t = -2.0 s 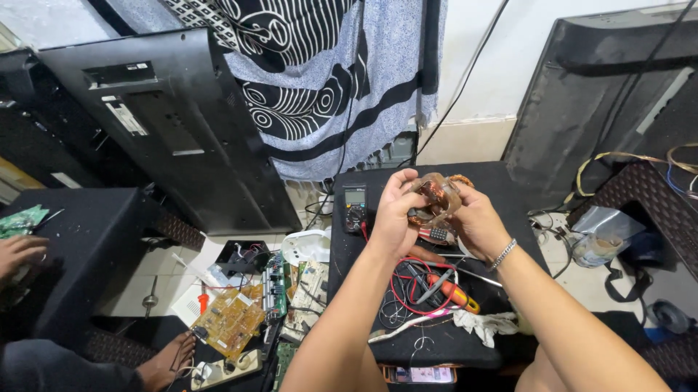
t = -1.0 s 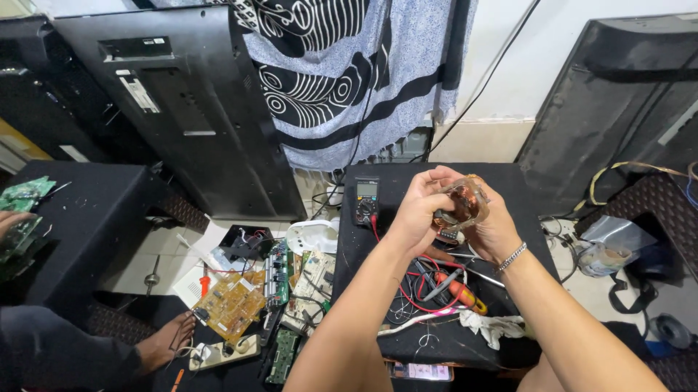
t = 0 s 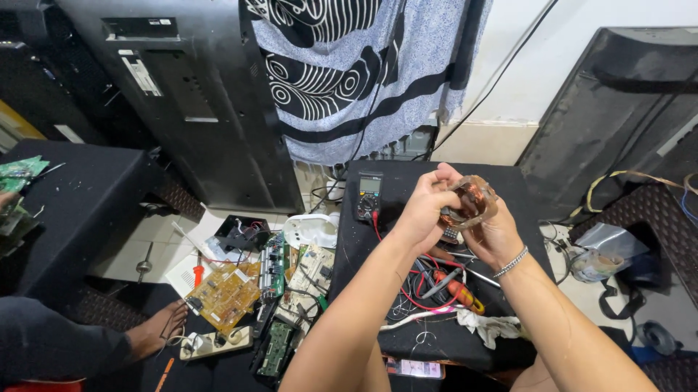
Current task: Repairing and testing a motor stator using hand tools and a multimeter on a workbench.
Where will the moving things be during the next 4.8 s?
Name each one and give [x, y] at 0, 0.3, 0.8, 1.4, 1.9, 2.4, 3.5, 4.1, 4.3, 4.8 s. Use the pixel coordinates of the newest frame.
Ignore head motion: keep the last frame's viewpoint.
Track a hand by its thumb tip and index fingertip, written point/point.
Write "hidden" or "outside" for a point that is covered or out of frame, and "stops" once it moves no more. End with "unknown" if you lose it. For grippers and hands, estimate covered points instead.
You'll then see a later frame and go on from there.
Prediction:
rusty motor stator with copper windings: [470, 203] [464, 201] [434, 184] [381, 167] [436, 189] [444, 190] [449, 187] [420, 182] [404, 179] [373, 175]
left hand: [462, 206]/[447, 174] [455, 204]/[444, 178] [427, 185]/[420, 163] [376, 171]/[369, 154] [427, 187]/[415, 169] [434, 188]/[423, 172] [432, 189]/[419, 170] [414, 186]/[397, 166] [393, 178]/[380, 165] [365, 176]/[349, 168]
right hand: [454, 188]/[455, 178] [457, 195]/[457, 183] [526, 177]/[522, 178] [601, 175]/[606, 184] [483, 190]/[474, 167] [452, 202]/[454, 203] [460, 195]/[472, 174] [478, 206]/[478, 209] [548, 186]/[553, 193] outside/[696, 176]

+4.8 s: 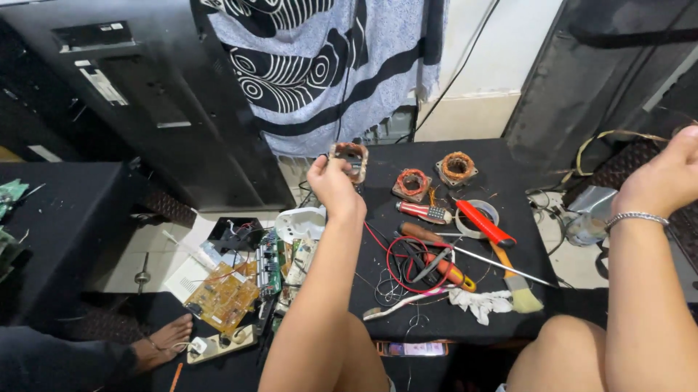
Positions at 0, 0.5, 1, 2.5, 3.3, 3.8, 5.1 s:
rusty motor stator with copper windings: [349, 162] [322, 162] [311, 163] [424, 180] [426, 178] [427, 186] [381, 166]
left hand: [341, 165]/[325, 158] [318, 167]/[303, 159] [309, 167]/[299, 159] [425, 171]/[411, 159] [425, 182]/[408, 161] [420, 168]/[413, 169] [372, 152]/[357, 153]
right hand: [695, 132]/[677, 129] [685, 166]/[683, 169] [650, 151]/[647, 156] [432, 174]/[420, 168] [440, 175]/[445, 175] [437, 181]/[438, 181] [438, 173]/[440, 169]

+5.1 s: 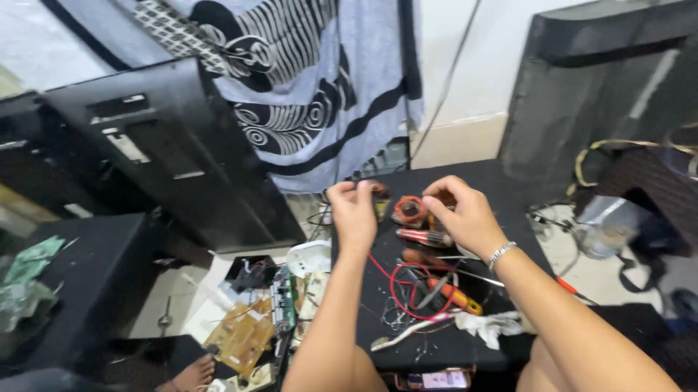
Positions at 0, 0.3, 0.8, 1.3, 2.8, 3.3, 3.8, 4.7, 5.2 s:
rusty motor stator with copper windings: [374, 197] [393, 195] [407, 198] [401, 198] [408, 202] [409, 201] [413, 206] [404, 208] [403, 205]
left hand: [364, 185]/[351, 187] [382, 184]/[368, 184] [394, 186]/[380, 186] [392, 187]/[378, 190] [388, 183]/[380, 182] [415, 193]/[402, 185] [415, 194]/[410, 191] [408, 206]/[387, 192] [411, 208]/[390, 190]
right hand: [427, 200]/[428, 196] [409, 208]/[415, 192] [413, 202]/[421, 192] [407, 199]/[415, 199] [409, 196]/[411, 181] [409, 196]/[414, 185] [427, 197]/[417, 193] [420, 198]/[419, 199] [412, 198]/[412, 194]

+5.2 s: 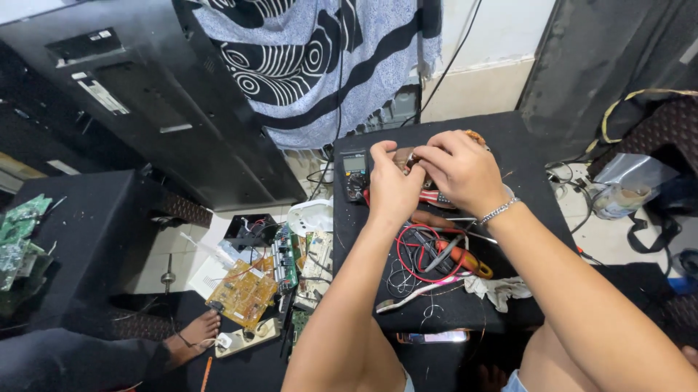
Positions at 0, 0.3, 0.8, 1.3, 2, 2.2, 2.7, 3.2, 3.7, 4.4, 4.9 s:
rusty motor stator with copper windings: [409, 164] [411, 166] [412, 161] [396, 156] [404, 159] [403, 157] [406, 157] [409, 158] [413, 161] [433, 184] [432, 185]
left hand: [417, 168]/[394, 147] [418, 169]/[394, 148] [409, 152]/[387, 146] [398, 142]/[377, 141] [413, 146]/[386, 142] [411, 141]/[386, 138] [414, 144]/[389, 136] [399, 142]/[396, 135] [402, 150]/[402, 140] [440, 197]/[425, 157] [434, 199]/[424, 162]
right hand: [419, 156]/[419, 152] [422, 158]/[424, 164] [463, 146]/[461, 152] [467, 136]/[462, 125] [414, 162]/[419, 161] [441, 145]/[426, 148] [418, 162]/[416, 161] [424, 158]/[417, 131] [430, 150]/[426, 147] [466, 130]/[464, 128] [537, 106]/[530, 92]

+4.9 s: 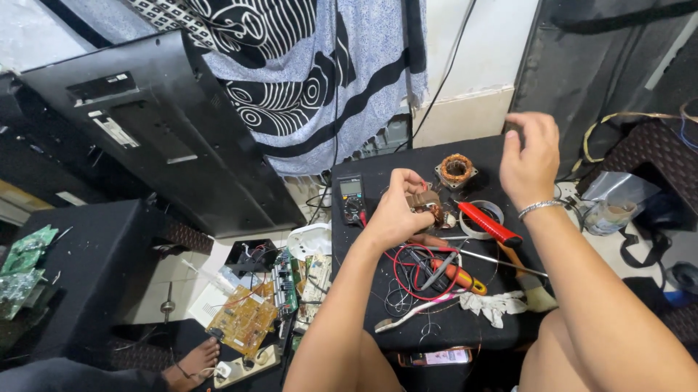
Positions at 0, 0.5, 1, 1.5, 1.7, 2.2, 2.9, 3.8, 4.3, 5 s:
rusty motor stator with copper windings: [424, 206] [414, 204] [409, 185] [378, 181] [377, 180] [365, 177] [396, 177] [410, 169] [418, 177] [409, 171]
left hand: [427, 219]/[416, 185] [414, 203]/[402, 176] [388, 158]/[417, 170] [354, 159]/[389, 164] [350, 161]/[389, 166] [335, 161]/[369, 163] [366, 156]/[392, 165] [425, 190]/[409, 172] [421, 201]/[416, 178] [420, 188]/[402, 166]
right hand: [516, 131]/[508, 118] [437, 186]/[432, 188] [429, 167]/[422, 171] [431, 187]/[425, 193] [436, 187]/[428, 189] [470, 180]/[465, 186] [420, 182]/[417, 179] [455, 160]/[443, 154] [437, 182]/[433, 185] [456, 164]/[448, 150]

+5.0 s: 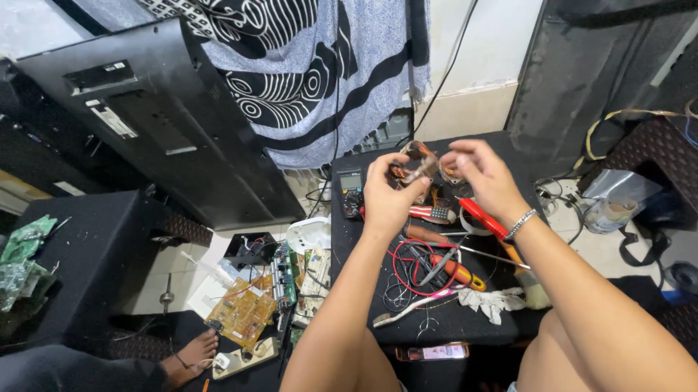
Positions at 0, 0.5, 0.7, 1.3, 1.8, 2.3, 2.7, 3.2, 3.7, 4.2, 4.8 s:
rusty motor stator with copper windings: [412, 166] [405, 161] [417, 164] [425, 169] [420, 176] [449, 190] [436, 188] [399, 180] [377, 175] [391, 173] [400, 172]
left hand: [423, 182]/[405, 161] [405, 164]/[394, 156] [416, 171]/[403, 159] [430, 182]/[417, 173] [430, 196]/[422, 185] [443, 216]/[458, 176] [432, 213]/[425, 147] [407, 198]/[373, 145] [387, 187]/[351, 151] [405, 186]/[366, 150] [409, 194]/[378, 144]
right hand: [460, 159]/[452, 144] [428, 174]/[429, 175] [428, 173]/[431, 175] [434, 179]/[433, 180] [434, 179]/[431, 177] [507, 134]/[505, 132] [464, 159]/[459, 156] [534, 131]/[534, 133] [696, 126]/[687, 138] [586, 109]/[583, 108] [513, 164]/[511, 160]

